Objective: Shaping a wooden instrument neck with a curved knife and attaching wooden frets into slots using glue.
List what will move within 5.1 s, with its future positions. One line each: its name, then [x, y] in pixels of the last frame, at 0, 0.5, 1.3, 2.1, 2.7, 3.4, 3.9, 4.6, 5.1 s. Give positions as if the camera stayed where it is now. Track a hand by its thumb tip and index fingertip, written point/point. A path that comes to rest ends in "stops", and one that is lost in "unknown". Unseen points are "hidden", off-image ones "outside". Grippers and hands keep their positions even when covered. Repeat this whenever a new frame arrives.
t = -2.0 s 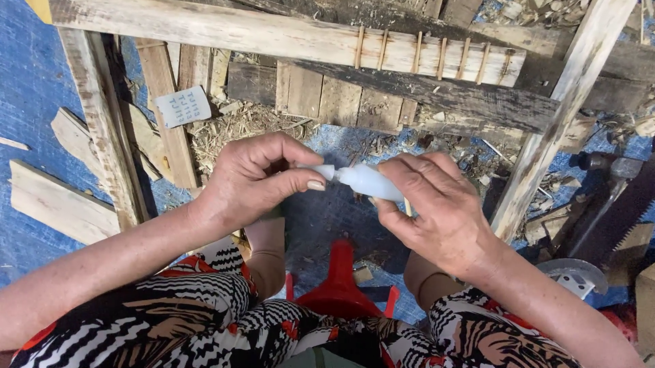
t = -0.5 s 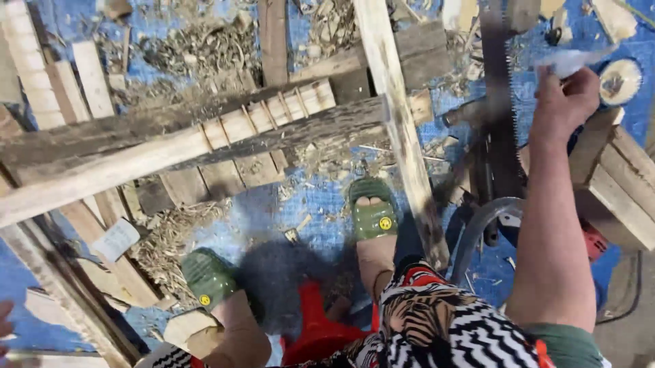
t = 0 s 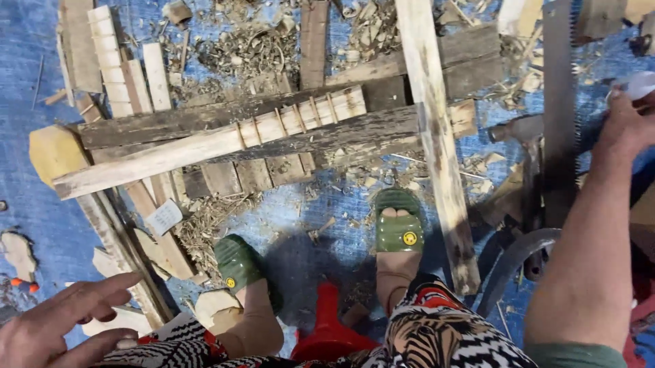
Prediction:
thin wooden fret stick: hidden hidden [351, 110] [354, 89] [353, 93] [355, 99] stops
left hand: [125, 336]/[138, 273] [124, 324]/[132, 272] [338, 112]/[339, 102] [336, 66]/[343, 74] [348, 79]/[353, 79] [355, 87]/[352, 86] [359, 88]/[356, 86] [358, 87]/[355, 84] [304, 67]/[310, 75]
right hand: [617, 84]/[633, 86] outside [372, 106]/[375, 103] [365, 108]/[366, 101] [354, 108]/[357, 104] [359, 113]/[359, 104] [363, 115]/[359, 106] [360, 115]/[355, 96] [360, 114]/[353, 96]

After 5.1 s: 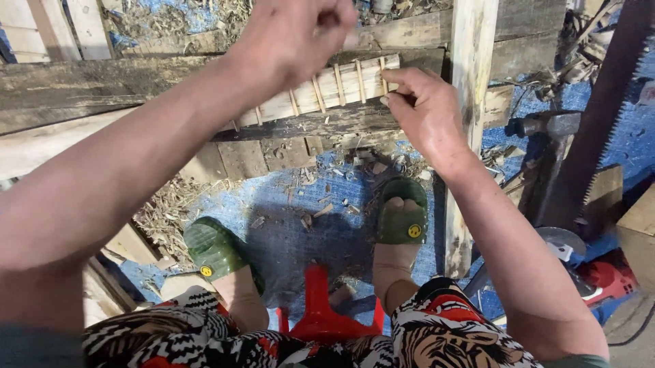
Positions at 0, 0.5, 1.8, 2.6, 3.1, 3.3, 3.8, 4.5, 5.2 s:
thin wooden fret stick: [384, 78] [385, 78] [350, 149] [342, 153] [345, 145] [347, 141] [344, 147] [340, 168] [335, 171]
left hand: [336, 31]/[342, 46] outside/[223, 350] outside/[233, 326] outside/[249, 324] outside/[252, 321] outside/[253, 320] outside/[254, 321] outside/[253, 323] outside/[241, 318]
right hand: [389, 99]/[383, 73] [389, 99]/[384, 75] [395, 97]/[385, 72] [397, 90]/[383, 69] [399, 85]/[385, 64] [402, 76]/[389, 56] [400, 82]/[385, 65] [397, 89]/[385, 62] [397, 85]/[388, 60]

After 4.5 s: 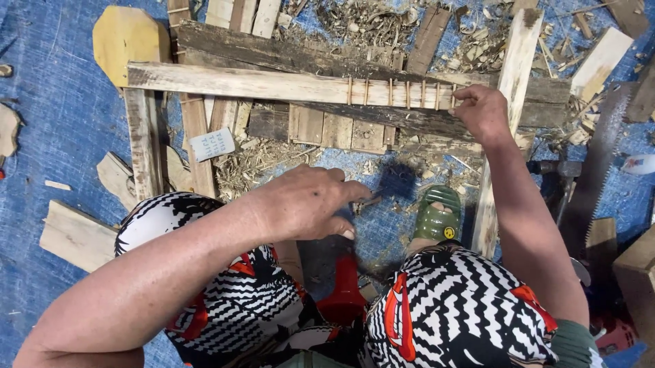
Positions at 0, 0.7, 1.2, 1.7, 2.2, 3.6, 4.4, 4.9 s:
left hand: [352, 234]/[362, 197] [344, 229]/[356, 190] [337, 231]/[350, 188] [339, 228]/[350, 189] [328, 240]/[342, 199] [331, 227]/[342, 188] outside outside
right hand: [457, 112]/[451, 93] [457, 111]/[453, 94] [457, 113]/[457, 94] [453, 115]/[452, 92] [455, 116]/[453, 96] [455, 104]/[458, 82] unknown

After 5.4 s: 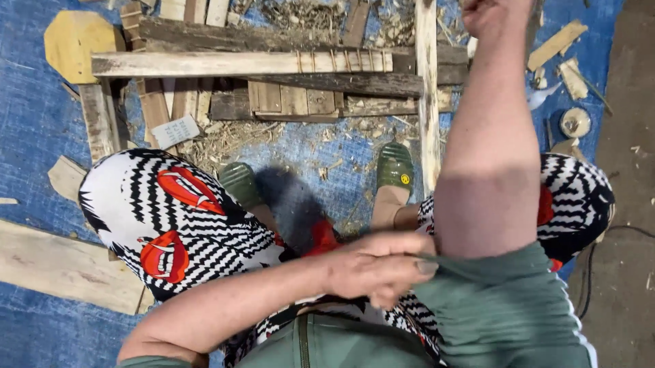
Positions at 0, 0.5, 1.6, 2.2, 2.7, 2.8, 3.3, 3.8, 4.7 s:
left hand: [425, 274]/[410, 276] [403, 338]/[399, 314] [425, 352]/[443, 316] [381, 233]/[401, 220] [328, 243]/[339, 238] [335, 246]/[341, 235] [319, 239]/[332, 238] [318, 239]/[333, 236] [327, 241]/[328, 229]
right hand: outside outside/[539, 4] [497, 29]/[504, 38] [423, 46]/[422, 46] [385, 72]/[402, 60] [384, 71]/[399, 57] [377, 68]/[390, 54] [374, 72]/[387, 58] [372, 75]/[386, 54]

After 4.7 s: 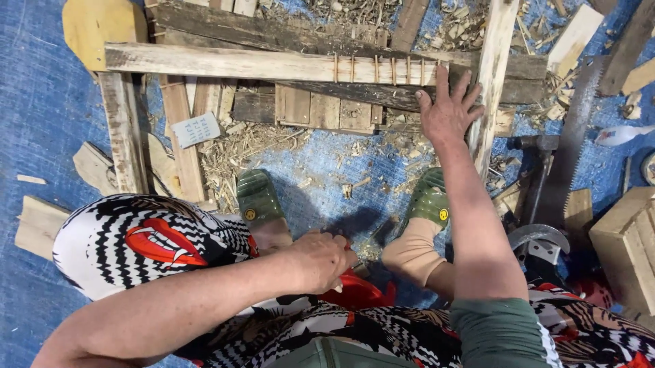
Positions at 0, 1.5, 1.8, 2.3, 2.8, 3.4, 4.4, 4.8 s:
long pale wooden instrument neck with frets: [278, 65] [270, 67] [223, 40] [228, 78] [227, 65] [232, 68] [244, 80] [248, 83]
left hand: [339, 285]/[343, 268] [261, 85]/[251, 48] [223, 81]/[210, 8] [165, 118]/[144, 21] [164, 109]/[145, 4] [164, 98]/[156, 10] [170, 112]/[166, 22] [174, 109]/[178, 34]
right hand: [420, 91]/[442, 64] [533, 233]/[531, 185] outside outside outside/[638, 111] [623, 191]/[625, 111] [590, 190]/[605, 149] [571, 211]/outside

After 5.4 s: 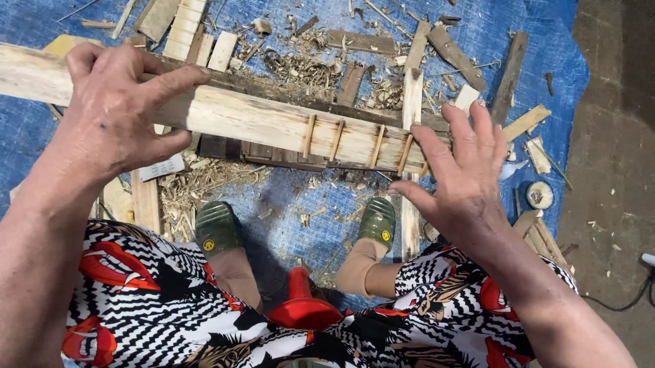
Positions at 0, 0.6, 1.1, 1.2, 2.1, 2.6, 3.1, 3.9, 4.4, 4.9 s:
long pale wooden instrument neck with frets: [237, 118] [236, 124] [241, 128] [241, 128] [242, 133] [247, 138] [243, 139] [245, 143] stops
left hand: [186, 132]/[202, 75] [182, 137]/[202, 88] [187, 149]/[206, 91] [188, 149]/[206, 92] [191, 150]/[210, 99] [196, 148]/[215, 100] [198, 160]/[216, 106] [194, 159]/[218, 112] [195, 162]/[219, 112] [198, 163]/[222, 115]
right hand: [395, 188]/[418, 131] [390, 186]/[408, 140] [392, 186]/[412, 137] [394, 182]/[413, 137] [392, 188]/[411, 147] [392, 191]/[416, 149] [395, 195]/[411, 144] [393, 203]/[408, 148] [389, 211]/[408, 147] [386, 209]/[410, 150]

